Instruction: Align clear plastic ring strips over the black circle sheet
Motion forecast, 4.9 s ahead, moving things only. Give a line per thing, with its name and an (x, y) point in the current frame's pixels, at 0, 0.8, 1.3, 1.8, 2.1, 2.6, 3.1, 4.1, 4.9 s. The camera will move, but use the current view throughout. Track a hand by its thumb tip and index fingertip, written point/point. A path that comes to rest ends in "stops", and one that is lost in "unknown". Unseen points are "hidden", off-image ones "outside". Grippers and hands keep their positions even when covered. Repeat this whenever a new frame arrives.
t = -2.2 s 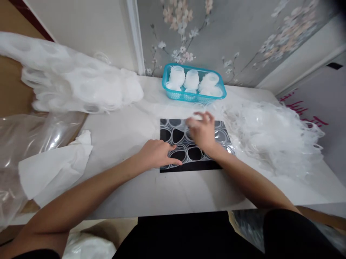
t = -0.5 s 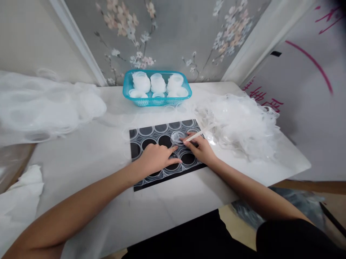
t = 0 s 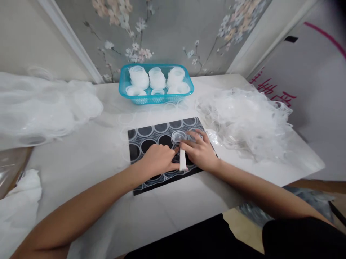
white-handled craft tool: (183, 158) (213, 132) (210, 143) (245, 98) (213, 128) (211, 130) (198, 151) (201, 134) (186, 134)
left hand: (188, 169)/(175, 151) (200, 159)/(192, 141) (200, 162)/(191, 143) (202, 164)/(192, 142) (200, 163)/(192, 142) (199, 163)/(191, 143) (201, 166)/(190, 144) (187, 170)/(178, 149) (178, 180)/(170, 151)
right hand: (187, 141)/(180, 143) (202, 138)/(198, 136) (200, 141)/(196, 142) (222, 109)/(220, 108) (200, 136)/(199, 138) (200, 138)/(199, 140) (201, 140)/(195, 140) (186, 143)/(183, 145) (178, 139)/(175, 141)

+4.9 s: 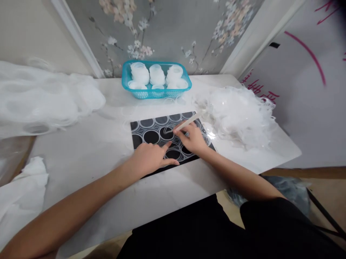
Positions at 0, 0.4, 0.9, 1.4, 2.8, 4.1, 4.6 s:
white-handled craft tool: (185, 124) (183, 129) (216, 82) (168, 130) (165, 154) (150, 130) (141, 104)
left hand: (179, 164)/(171, 141) (172, 163)/(164, 144) (173, 167)/(165, 143) (161, 171)/(152, 148) (159, 162)/(153, 153) (158, 171)/(141, 152) (154, 168)/(142, 156)
right hand: (178, 128)/(175, 130) (170, 138)/(169, 140) (191, 98)/(187, 98) (155, 142)/(153, 144) (156, 149)/(151, 150) (140, 146)/(139, 147) (141, 113)/(135, 117)

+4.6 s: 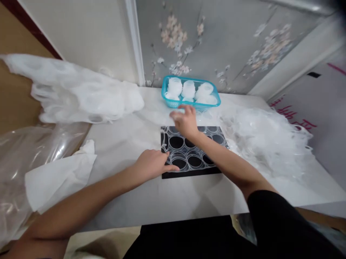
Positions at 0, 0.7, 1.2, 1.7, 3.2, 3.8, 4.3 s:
white-handled craft tool: (178, 112) (299, 105) (295, 112) (275, 116) outside outside (327, 128)
bunch of translucent plastic rings: hidden (246, 134) (235, 138) (220, 126) (253, 127) (240, 134) (234, 132)
left hand: (180, 170)/(167, 157) (237, 127)/(218, 139) (237, 126)/(225, 138) (219, 108)/(215, 115) (226, 150)/(200, 160) (219, 137)/(208, 132) (231, 123)/(219, 106)
right hand: (177, 120)/(171, 121) (259, 120)/(256, 124) (249, 132)/(243, 134) (236, 135)/(230, 139) outside/(313, 139) (293, 146)/(297, 147) (257, 162)/(258, 162)

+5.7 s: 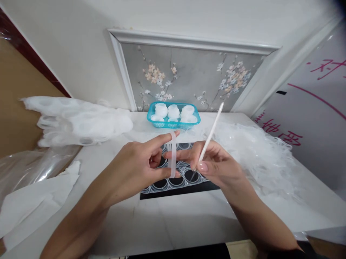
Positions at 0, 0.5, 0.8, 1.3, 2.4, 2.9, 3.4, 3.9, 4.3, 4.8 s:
white-handled craft tool: (210, 137) (204, 135) (207, 138) (223, 132) (241, 133) (233, 134) (225, 137) (228, 150) (220, 155) (225, 168)
bunch of translucent plastic rings: (173, 155) (176, 154) (172, 148) (172, 140) (181, 143) (179, 143) (174, 143) (174, 154) (170, 150) (163, 159)
left hand: (177, 170)/(176, 133) (175, 168)/(177, 141) (168, 144)/(168, 134) (167, 154)/(166, 167) (164, 163)/(148, 177) (162, 158)/(164, 163) (163, 146)/(164, 133) (166, 148)/(178, 144) (168, 160)/(174, 156) (156, 171)/(169, 167)
right hand: (199, 169)/(197, 169) (194, 156)/(192, 158) (187, 168)/(183, 170) (195, 167)/(192, 165) (246, 151)/(243, 160) (234, 155)/(229, 157) (208, 172)/(204, 169) (188, 188)/(182, 185) (192, 198)/(189, 193) (229, 224)/(214, 214)

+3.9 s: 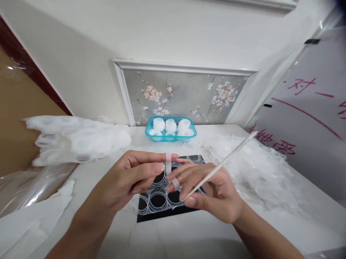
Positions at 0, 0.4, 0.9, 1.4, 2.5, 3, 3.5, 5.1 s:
white-handled craft tool: (220, 166) (213, 171) (218, 185) (210, 168) (211, 165) (215, 167) (217, 169) (211, 177)
bunch of translucent plastic rings: (171, 171) (167, 167) (161, 176) (163, 159) (163, 158) (158, 130) hidden hidden
left hand: (163, 166)/(174, 161) (166, 177)/(172, 173) (155, 189)/(166, 185) (156, 163)/(165, 143) (156, 153)/(165, 146) (167, 129)/(159, 121) (175, 136)/(167, 132) (170, 138)/(165, 137)
right hand: (185, 206)/(180, 204) (190, 217)/(186, 212) (224, 244)/(211, 234) (199, 212)/(193, 209) (198, 176)/(197, 179) (201, 181)/(198, 182) (203, 182)/(200, 181) (217, 196)/(218, 199)

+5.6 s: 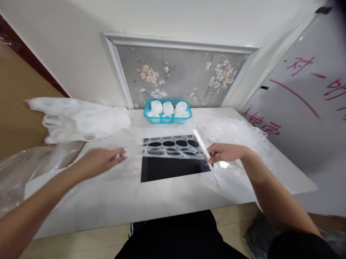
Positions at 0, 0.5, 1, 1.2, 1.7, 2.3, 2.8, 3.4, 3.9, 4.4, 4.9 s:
white-handled craft tool: (202, 147) (259, 56) (188, 105) (183, 119) (156, 133) (154, 136) (195, 103) (195, 150) (192, 152) (157, 138) (156, 143)
clear plastic ring sheet: (173, 146) (177, 124) (171, 140) (171, 144) (170, 148) (170, 148) (170, 148) (170, 148) (171, 153) stops
left hand: (124, 158)/(122, 159) (111, 99)/(105, 99) (140, 120)/(138, 120) (142, 132)/(141, 124) (147, 154)/(144, 143) (150, 155)/(144, 142) (149, 155)/(143, 143) (143, 161)/(141, 165) (141, 170)/(138, 174) (150, 165)/(145, 146) (151, 162)/(144, 146)
right hand: (208, 161)/(211, 164) (294, 51)/(273, 103) (194, 119)/(194, 121) (187, 125)/(187, 126) (148, 141)/(148, 143) (147, 145)/(146, 147) (186, 116)/(186, 119) (197, 163)/(201, 167) (199, 165)/(206, 167) (150, 153)/(151, 152) (148, 155)/(149, 155)

